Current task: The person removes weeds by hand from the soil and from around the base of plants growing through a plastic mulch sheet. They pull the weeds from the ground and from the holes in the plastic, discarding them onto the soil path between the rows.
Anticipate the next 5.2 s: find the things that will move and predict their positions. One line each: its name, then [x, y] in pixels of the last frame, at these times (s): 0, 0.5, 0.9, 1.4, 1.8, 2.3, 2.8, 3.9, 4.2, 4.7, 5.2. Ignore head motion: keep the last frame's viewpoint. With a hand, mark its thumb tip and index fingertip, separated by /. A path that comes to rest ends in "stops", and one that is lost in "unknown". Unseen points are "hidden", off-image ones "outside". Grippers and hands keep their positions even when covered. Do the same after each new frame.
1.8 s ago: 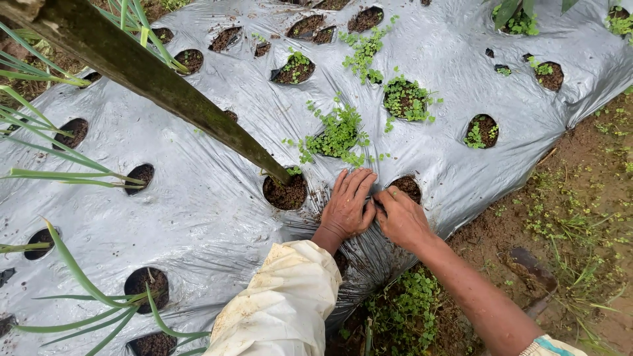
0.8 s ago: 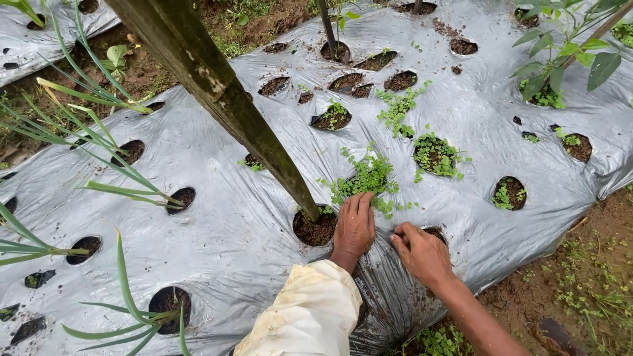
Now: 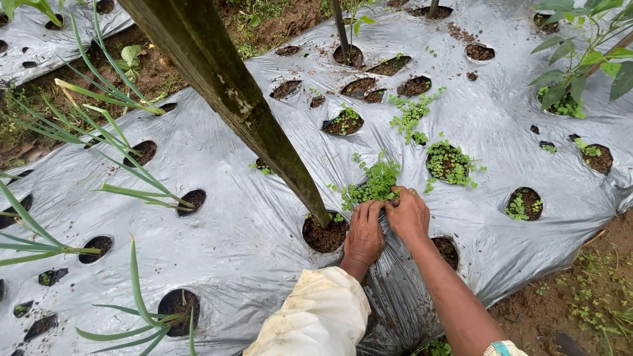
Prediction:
clump of small-leaved green weeds: [376, 182] [376, 182] [374, 185] [379, 186] [372, 183] [372, 184] [374, 181] [364, 186] [358, 189] [391, 180] [340, 197]
left hand: [374, 220]/[384, 204] [381, 232]/[374, 226] [382, 233]/[375, 227] [378, 232]/[376, 224] [378, 233]/[376, 224] [379, 231]/[378, 222] [380, 232]/[378, 223] [379, 231]/[376, 222] [380, 232]/[374, 222] [380, 232]/[379, 223] [389, 240]/[379, 217]
right hand: [386, 203]/[394, 191] [386, 204]/[395, 199] [389, 202]/[391, 192] [399, 201]/[405, 204] [375, 204]/[390, 185] [381, 198]/[389, 191] [371, 197]/[392, 182] [356, 201]/[377, 178] [365, 200]/[371, 184] [388, 190]/[405, 179] [352, 209]/[349, 182]

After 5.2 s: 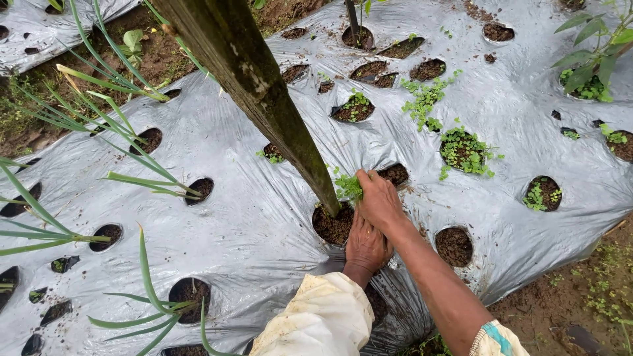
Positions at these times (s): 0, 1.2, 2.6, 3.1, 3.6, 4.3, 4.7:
clump of small-leaved green weeds: [349, 186] [416, 190] hidden hidden hidden hidden hidden
left hand: [400, 230]/[390, 207] [393, 222]/[392, 212] outside outside outside outside outside
right hand: [362, 199]/[358, 171] [408, 205]/[425, 192] outside outside outside outside outside

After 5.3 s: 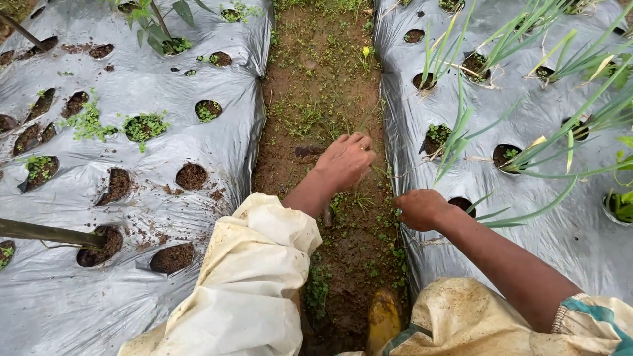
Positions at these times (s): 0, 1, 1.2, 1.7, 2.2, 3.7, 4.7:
left hand: [367, 168]/[367, 161] [417, 205]/[411, 206] [429, 234]/[427, 231] [420, 248]/[438, 236] [420, 238]/[445, 223] [418, 242]/[445, 227] [413, 243]/[442, 231]
right hand: [399, 218]/[396, 209] [417, 209]/[413, 196] [488, 195]/[491, 190] [524, 276]/[525, 281] [471, 286]/[478, 289] [455, 226]/[462, 226] [452, 222]/[457, 232]

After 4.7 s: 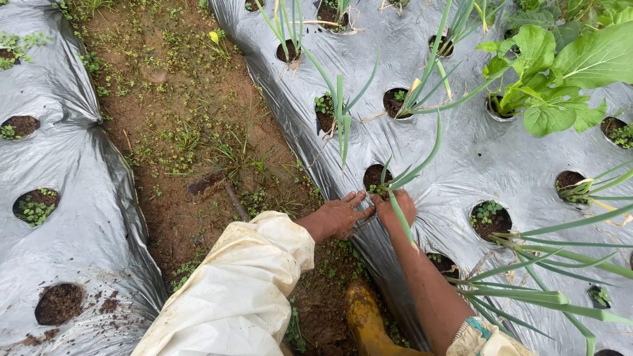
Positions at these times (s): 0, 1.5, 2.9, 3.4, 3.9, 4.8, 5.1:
long green onion leaf: [402, 219] [402, 219] [402, 219] [400, 267] [377, 259] [363, 254] [357, 249]
left hand: [353, 234]/[373, 207] [350, 236]/[375, 208] [395, 189]/[392, 187] [391, 191]/[391, 185] [367, 216]/[376, 203] [357, 224]/[374, 202] [355, 230]/[376, 205]
right hand: [378, 195]/[386, 200] [403, 196]/[400, 196] [383, 206]/[387, 206] [388, 201]/[389, 203] [386, 195]/[385, 200] [386, 194]/[383, 193] [399, 194]/[395, 192]

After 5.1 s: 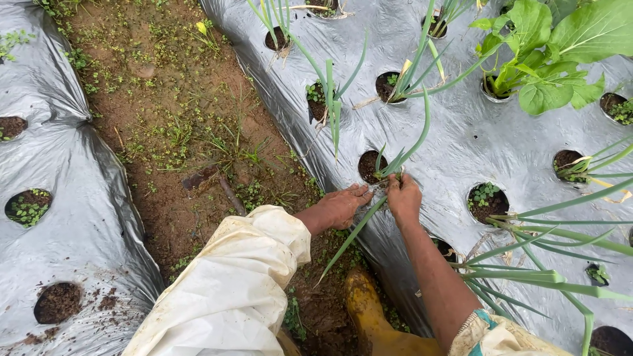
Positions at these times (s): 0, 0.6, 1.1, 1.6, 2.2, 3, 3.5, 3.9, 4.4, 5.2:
long green onion leaf: [352, 236] [344, 245] [328, 260] [307, 254] [289, 250] stops
left hand: [351, 218]/[372, 192] [344, 229]/[365, 204] [361, 248]/[348, 244] [419, 250]/[413, 246] [449, 278]/[458, 260] [449, 283]/[460, 274] [457, 279]/[461, 270] [466, 271]/[469, 243] [432, 260]/[429, 257] [433, 282]/[431, 280]
right hand: [394, 180]/[391, 178] [368, 204]/[372, 201] [359, 249]/[355, 251] [420, 264]/[410, 269] [458, 274]/[461, 278] [454, 277]/[458, 279] [445, 287]/[437, 285] [464, 283]/[454, 283] [457, 284]/[456, 281] [434, 277]/[436, 267]

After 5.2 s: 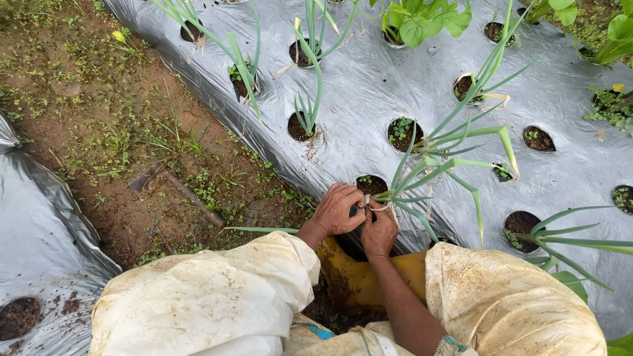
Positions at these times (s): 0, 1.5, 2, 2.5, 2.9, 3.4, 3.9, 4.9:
thin dry onion leaf strand: [380, 208] [372, 194] [359, 201] [335, 212] stops
left hand: [361, 207]/[359, 206] [346, 196]/[353, 179] [324, 198]/[332, 191] [277, 223]/[270, 207] [280, 227]/[281, 223] [266, 227]/[267, 230] [254, 229]/[253, 231] [245, 236]/[254, 242]
right hand: [370, 208]/[370, 199] [357, 191]/[360, 196] [335, 196]/[335, 201] [283, 254]/[288, 253] [267, 263]/[284, 275] [280, 236]/[297, 252] [269, 276]/[270, 267] [271, 241]/[273, 246]

